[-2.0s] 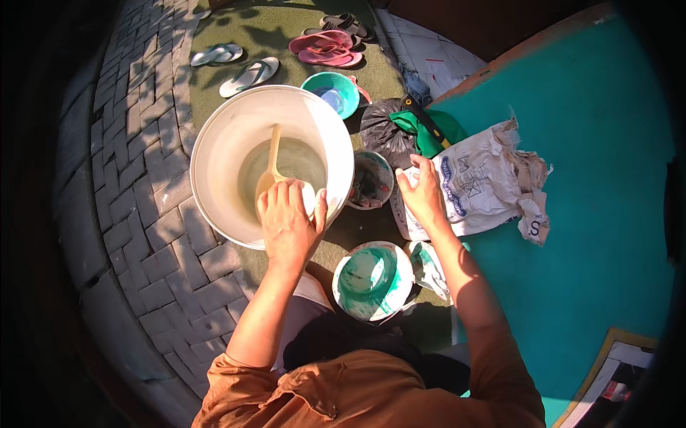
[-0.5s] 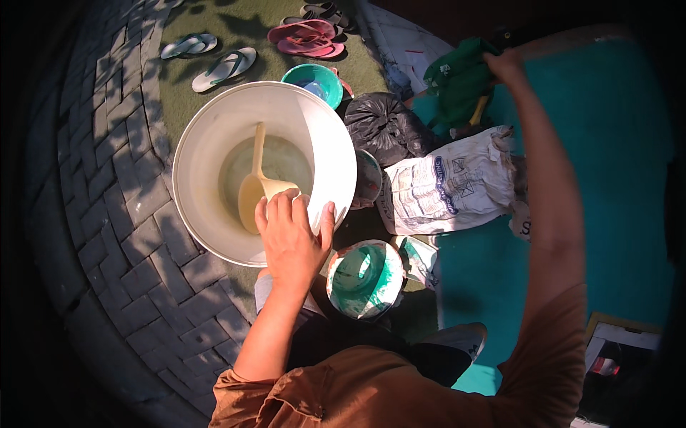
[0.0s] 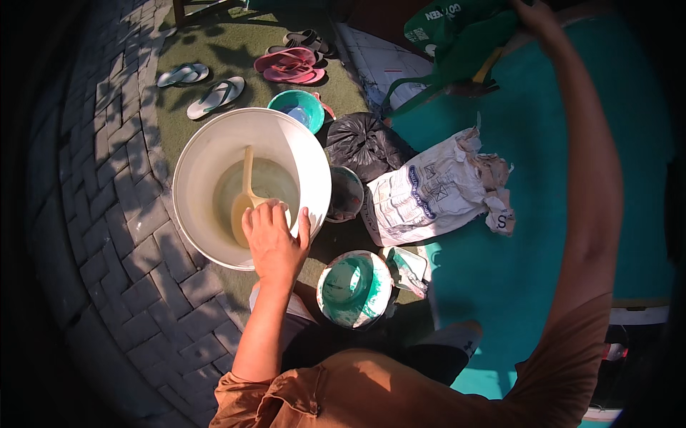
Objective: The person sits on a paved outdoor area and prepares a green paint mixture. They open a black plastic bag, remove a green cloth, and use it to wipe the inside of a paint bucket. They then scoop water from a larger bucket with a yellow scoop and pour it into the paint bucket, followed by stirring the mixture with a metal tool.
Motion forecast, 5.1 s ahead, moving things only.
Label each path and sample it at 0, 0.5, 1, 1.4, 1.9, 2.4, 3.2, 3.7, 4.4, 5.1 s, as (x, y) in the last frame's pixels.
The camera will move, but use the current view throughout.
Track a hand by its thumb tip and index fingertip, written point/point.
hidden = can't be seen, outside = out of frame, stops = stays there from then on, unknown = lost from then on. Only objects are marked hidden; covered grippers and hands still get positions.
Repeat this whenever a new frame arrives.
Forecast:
green tote bag with hand tools: (463, 43) (428, 51) (428, 102) (415, 188) (427, 231) (477, 283) (430, 322) (428, 295) (434, 274) (428, 263)
left hand: (301, 211)/(283, 208) (299, 209)/(280, 207) (300, 199)/(271, 180) (391, 207)/(375, 164) (398, 233)/(392, 215) (418, 264)/(409, 236) (306, 218)/(307, 213) (262, 218)/(261, 213) (274, 223)/(273, 223) (279, 224)/(275, 222)
right hand: outside (480, 10)/(478, 11) (477, 51)/(476, 44) (448, 139)/(446, 119) (427, 168)/(437, 162) (500, 256)/(510, 234) (446, 301)/(456, 299) (437, 276)/(451, 271) (447, 264)/(464, 254) (429, 243)/(446, 232)

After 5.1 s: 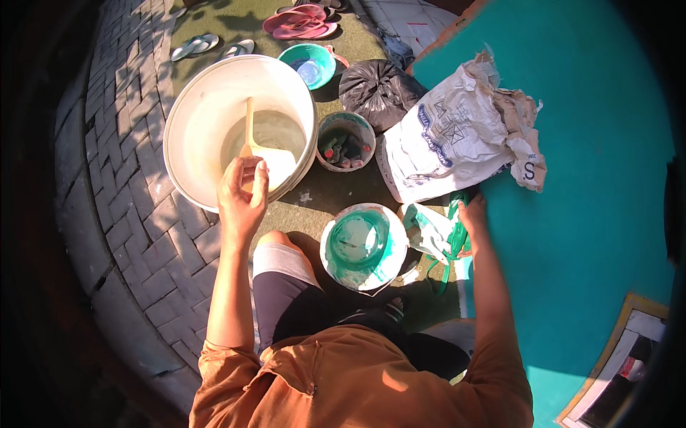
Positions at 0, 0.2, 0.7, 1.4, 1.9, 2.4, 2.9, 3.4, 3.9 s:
black plastic bag: (379, 93) (379, 93) (374, 98) (396, 100) (386, 96) (387, 90) (395, 90) (390, 97) (387, 96)
left hand: (263, 165)/(261, 163) (269, 165)/(263, 161) (275, 175)/(266, 161) (284, 178)/(274, 163) (282, 177)/(273, 165) stops
right hand: (460, 204)/(480, 194) (438, 208)/(446, 208) (413, 97)/(415, 96) (441, 95)/(444, 94) (400, 76)/(411, 64) (371, 118)/(374, 108) (389, 111)/(389, 103) (394, 92)/(399, 88) (395, 91)/(402, 94)

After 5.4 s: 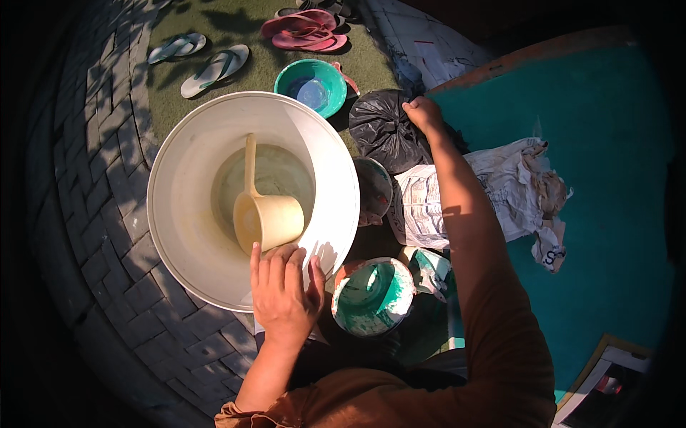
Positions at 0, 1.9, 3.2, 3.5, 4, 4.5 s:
right hand: (404, 107)/(409, 107) (397, 124)/(401, 120) (398, 128)/(396, 119) (391, 125)/(386, 121) (397, 118)/(405, 114) (401, 118)/(408, 113)

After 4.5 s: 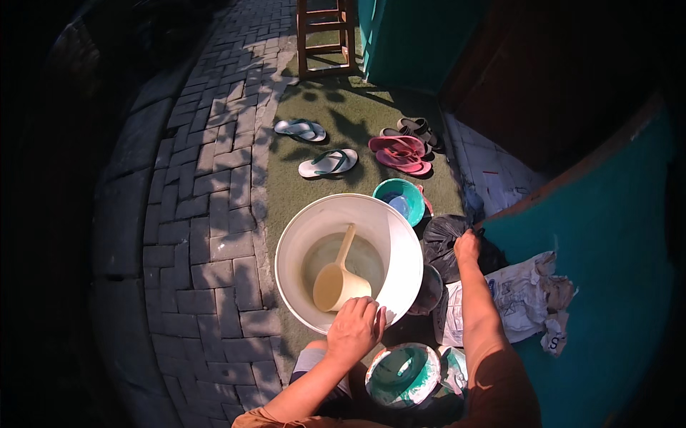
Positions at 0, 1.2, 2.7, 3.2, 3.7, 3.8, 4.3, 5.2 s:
black plastic bag: (452, 245) (452, 247) (449, 229) (455, 241) stops
left hand: (381, 310)/(375, 307) (386, 308)/(375, 309) (436, 239)/(436, 235) (443, 244)/(439, 240) (444, 246)/(438, 245) stops
right hand: (460, 239)/(466, 235) (451, 248)/(459, 242) (440, 242)/(443, 241) (445, 250)/(447, 249) (448, 243)/(444, 246) (450, 243)/(448, 246) (443, 247)/(444, 251) (446, 248)/(452, 249)

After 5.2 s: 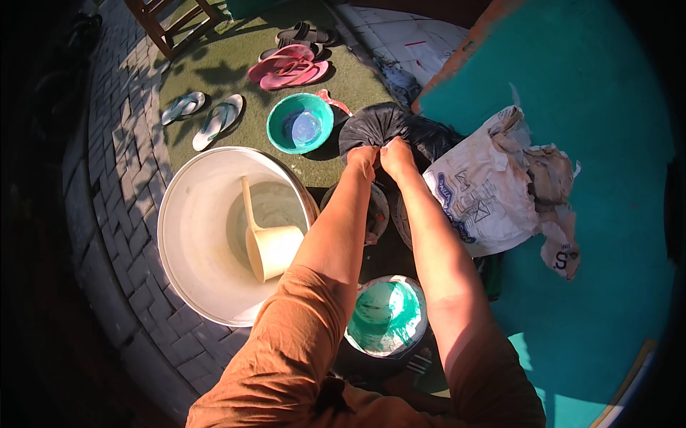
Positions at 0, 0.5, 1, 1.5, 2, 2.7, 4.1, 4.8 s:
left hand: (377, 147)/(377, 149) (383, 143)/(381, 144) (381, 145)/(382, 145) (382, 146)/(383, 141) (379, 150)/(375, 153) (367, 122)/(368, 122) (343, 176)/(336, 166) (349, 166)/(342, 161)
right hand: (382, 148)/(391, 146) (392, 145)/(397, 141) (385, 139)/(384, 145) (391, 130)/(398, 126) (379, 164)/(376, 163) (377, 182)/(378, 177) (382, 198)/(385, 195) (389, 174)/(388, 169)

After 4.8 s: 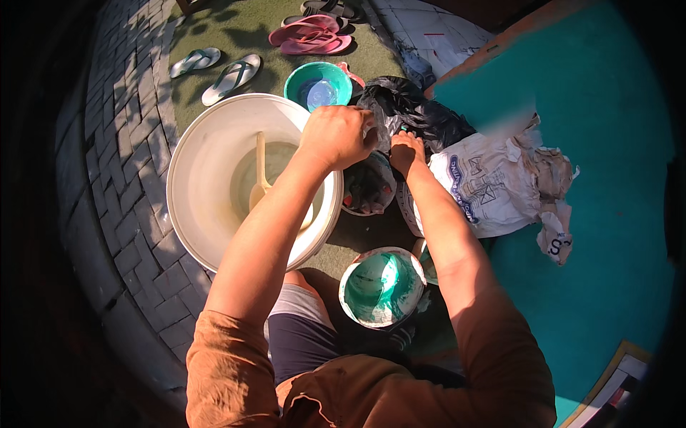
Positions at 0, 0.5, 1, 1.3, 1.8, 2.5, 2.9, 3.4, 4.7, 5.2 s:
black plastic bag: (407, 113) (411, 111) (400, 106) (406, 132) (422, 138) (396, 118) stops
teal plastic bag: hidden hidden (404, 130) (403, 111) (413, 83) (566, 312) (531, 399) (476, 356) (459, 323) (465, 324)
left hand: (372, 133)/(364, 128) (370, 130)/(363, 127) (372, 130)/(367, 125) (374, 131)/(366, 123) (383, 130)/(370, 113) (540, 293)/(561, 227) (484, 353)/(496, 341) (440, 340)/(443, 336) (439, 313)/(442, 300) (450, 310)/(447, 305)
right hand: (396, 149)/(396, 145) (395, 149)/(399, 143) (408, 125)/(420, 120) (423, 95)/(439, 94) (452, 46)/(466, 56) (656, 270)/(636, 267) (531, 358)/(535, 350) (462, 342)/(466, 341) (440, 307)/(445, 305) (446, 309)/(455, 306)

